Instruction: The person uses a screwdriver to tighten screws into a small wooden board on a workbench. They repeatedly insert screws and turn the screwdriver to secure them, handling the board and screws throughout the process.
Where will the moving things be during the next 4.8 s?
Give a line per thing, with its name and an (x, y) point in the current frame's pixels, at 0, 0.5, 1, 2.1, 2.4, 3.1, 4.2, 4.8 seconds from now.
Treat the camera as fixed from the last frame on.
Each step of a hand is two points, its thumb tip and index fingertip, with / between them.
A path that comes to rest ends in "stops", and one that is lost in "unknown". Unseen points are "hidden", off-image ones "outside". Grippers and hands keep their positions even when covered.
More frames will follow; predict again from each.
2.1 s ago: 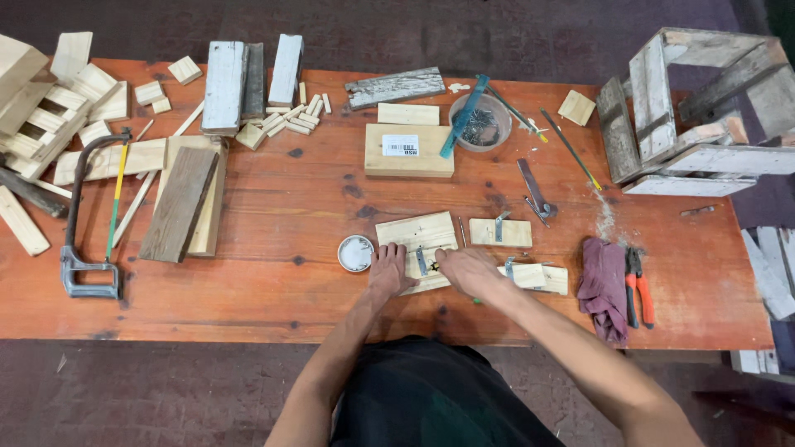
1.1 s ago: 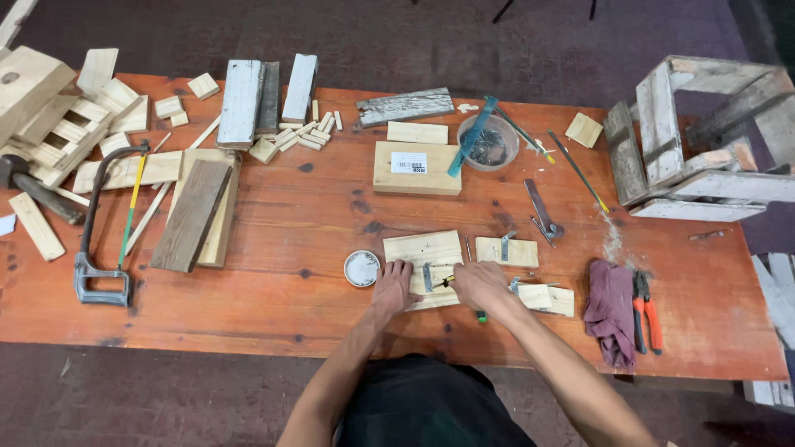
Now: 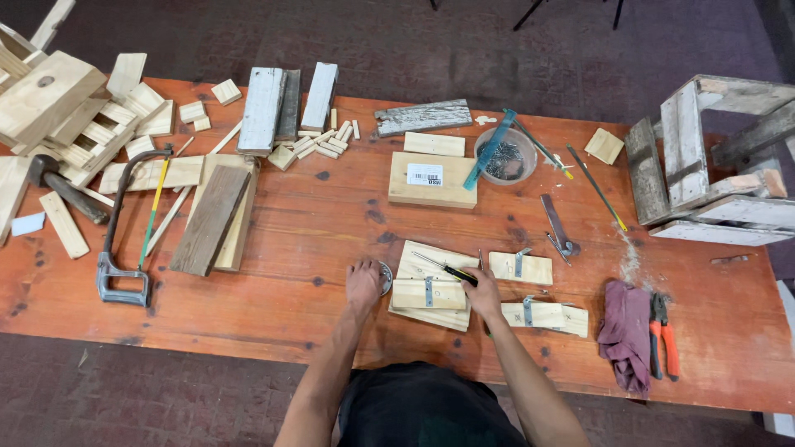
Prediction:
yellow and black screwdriver: (447, 268) (446, 265) (466, 274) (440, 278) (436, 278) (424, 280) hidden hidden
left hand: (386, 277)/(378, 270) (404, 286)/(402, 283) (419, 288)/(421, 283) (423, 288)/(428, 283) (425, 289)/(427, 283) (427, 288)/(424, 273) (429, 287)/(426, 271) (423, 282)/(425, 273)
right hand: (461, 280)/(461, 266) (461, 278)/(462, 268) (486, 279)/(487, 273) (455, 281)/(454, 272) (451, 278)/(450, 271) (432, 280)/(437, 274) (429, 276)/(435, 275) (430, 272)/(432, 272)

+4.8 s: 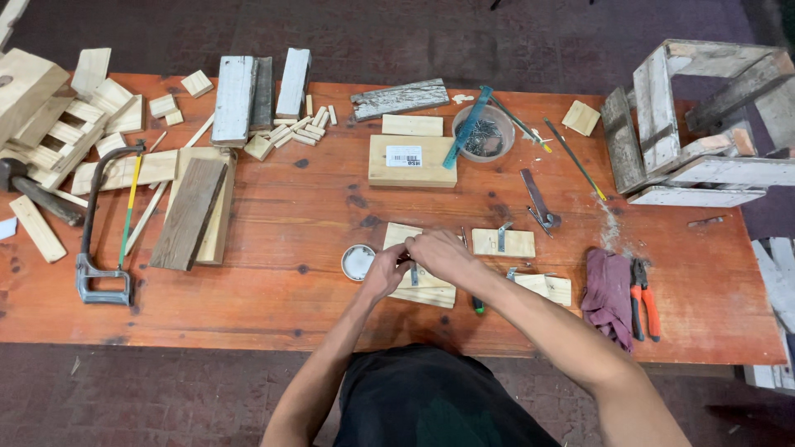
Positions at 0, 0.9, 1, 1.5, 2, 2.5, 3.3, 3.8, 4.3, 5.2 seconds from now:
left hand: (412, 263)/(413, 255) (413, 263)/(410, 256) (414, 263)/(412, 256) (417, 267)/(418, 259) (417, 265)/(413, 252) (414, 265)/(413, 261) (411, 269)/(407, 265) (410, 266)/(402, 264) (407, 267)/(404, 260) (410, 267)/(403, 268)
right hand: (417, 252)/(419, 252) (413, 254)/(417, 250) (413, 256)/(417, 251) (417, 256)/(429, 257) (412, 250)/(423, 257) (420, 255)/(420, 254) (406, 264)/(413, 265) (400, 256)/(408, 260) (402, 261)/(409, 249) (410, 259)/(415, 254)

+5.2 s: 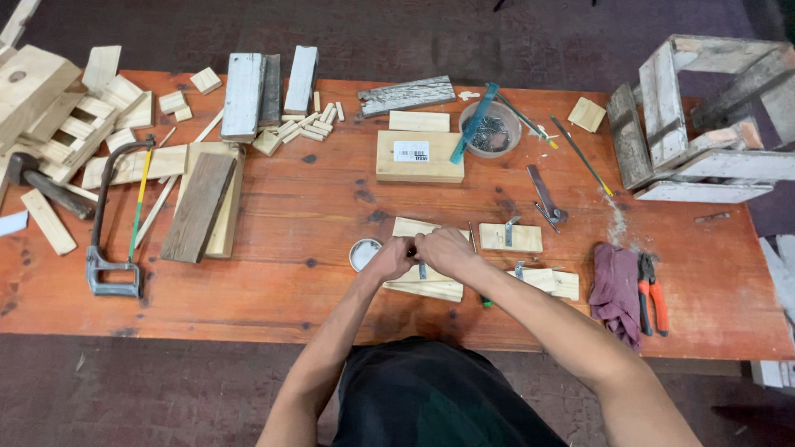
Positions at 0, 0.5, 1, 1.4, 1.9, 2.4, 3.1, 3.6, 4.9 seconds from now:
small wooden block with metal bracket: (424, 271) (423, 271) (422, 271) (421, 273) (421, 272) (420, 270) (422, 265) (418, 247) (416, 251)
left hand: (419, 260)/(413, 260) (424, 258)/(414, 251) (412, 258)/(412, 255) (414, 258)/(413, 245) (412, 257)/(411, 253) (413, 256)/(409, 255) (411, 290)/(406, 250) (413, 278)/(394, 243) (414, 274)/(394, 260)
right hand: (420, 252)/(425, 247) (410, 243)/(430, 250) (417, 250)/(419, 247) (408, 244)/(422, 254) (414, 251)/(417, 240) (409, 248)/(423, 244) (425, 255)/(438, 250) (457, 266)/(451, 254) (437, 269)/(445, 266)

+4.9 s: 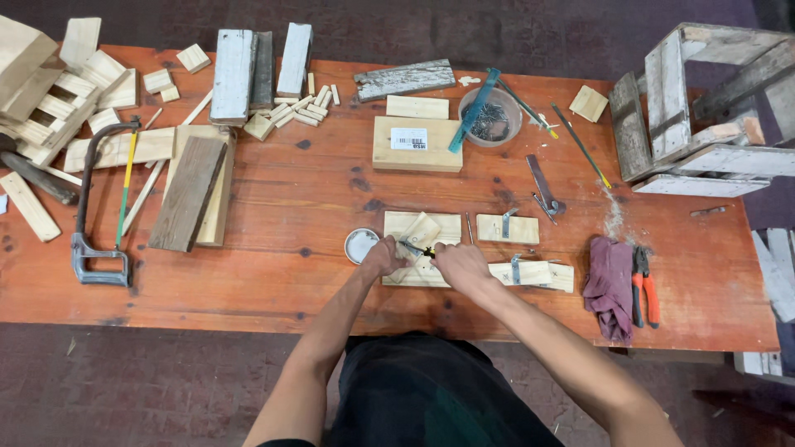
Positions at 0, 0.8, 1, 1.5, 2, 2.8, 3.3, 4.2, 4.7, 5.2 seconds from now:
yellow and black screwdriver: (426, 251) (419, 245) (418, 244) (460, 246) (440, 262) (434, 269) stops
small wooden block with metal bracket: (414, 241) (412, 239) (410, 238) (408, 236) (385, 236) (464, 234) (486, 231) (496, 227) (502, 225) (507, 225)
left hand: (412, 264)/(391, 249) (411, 263)/(391, 249) (409, 262)/(392, 247) (403, 242)/(397, 237) (382, 240)/(380, 242) (453, 237)/(450, 235) (475, 210)/(467, 219) (466, 244)/(466, 238) (422, 256)/(424, 252) (405, 278)/(383, 251)
right hand: (437, 261)/(445, 258) (427, 248)/(433, 249) (427, 252)/(431, 246) (468, 257)/(473, 253) (442, 280)/(448, 277) (490, 247)/(491, 218) (512, 249)/(511, 214) (515, 244)/(522, 214) (515, 235)/(522, 221) (453, 283)/(462, 258)

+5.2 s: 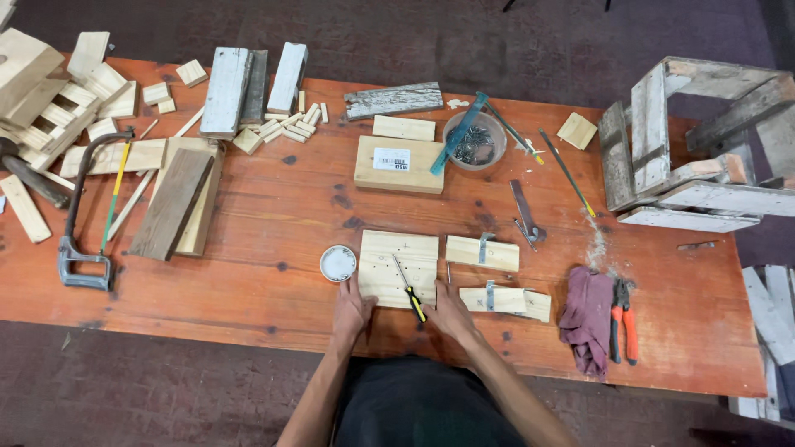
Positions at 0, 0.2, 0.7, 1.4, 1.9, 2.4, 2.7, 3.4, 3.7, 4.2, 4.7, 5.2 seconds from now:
yellow and black screwdriver: (409, 289) (409, 289) (409, 289) (413, 297) (445, 291) stops
small wooden block with metal bracket: (492, 299) (492, 299) (492, 299) (488, 294) (466, 296) (435, 288) (406, 295) (392, 299) stops
left hand: (376, 298)/(356, 270) (377, 299)/(356, 271) (385, 295)/(374, 277) (420, 302)/(413, 308) (450, 294)/(438, 298) (422, 277)/(422, 287) (385, 269)/(393, 285) (367, 295)/(356, 293) (367, 305)/(363, 292) (369, 293)/(369, 295) stops
right hand: (423, 306)/(436, 281) (414, 309)/(430, 283) (435, 307)/(441, 290) (474, 300)/(475, 284) (453, 282)/(471, 273) (436, 271)/(443, 283) (389, 282)/(392, 282) (409, 315)/(407, 294) (414, 321)/(414, 296) (417, 311)/(414, 298) (419, 316)/(417, 299) (403, 310)/(397, 295)

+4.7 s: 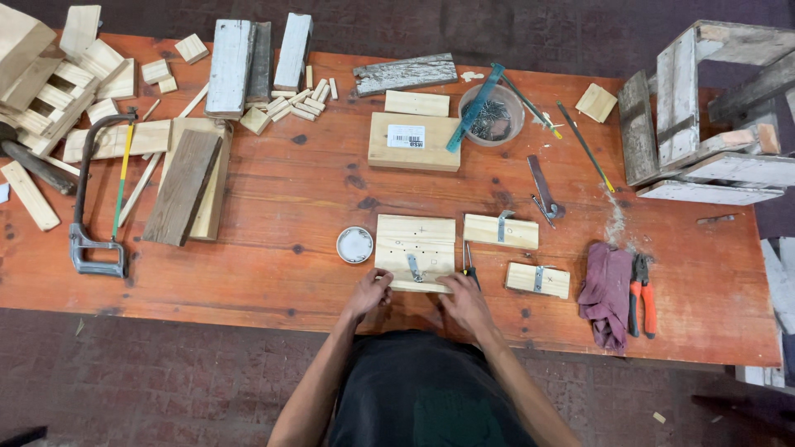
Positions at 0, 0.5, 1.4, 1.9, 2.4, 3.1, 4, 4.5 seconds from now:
left hand: (392, 275)/(390, 277) (390, 274)/(388, 277) (393, 274)/(386, 278) (393, 271)/(387, 276) (350, 256)/(356, 253) (359, 254)/(363, 252) (401, 250)/(404, 244) (412, 264)/(414, 256)
right hand: (440, 297)/(437, 280) (424, 291)/(417, 276) (427, 289)/(416, 276) (426, 289)/(415, 275) (427, 292)/(421, 278) stops

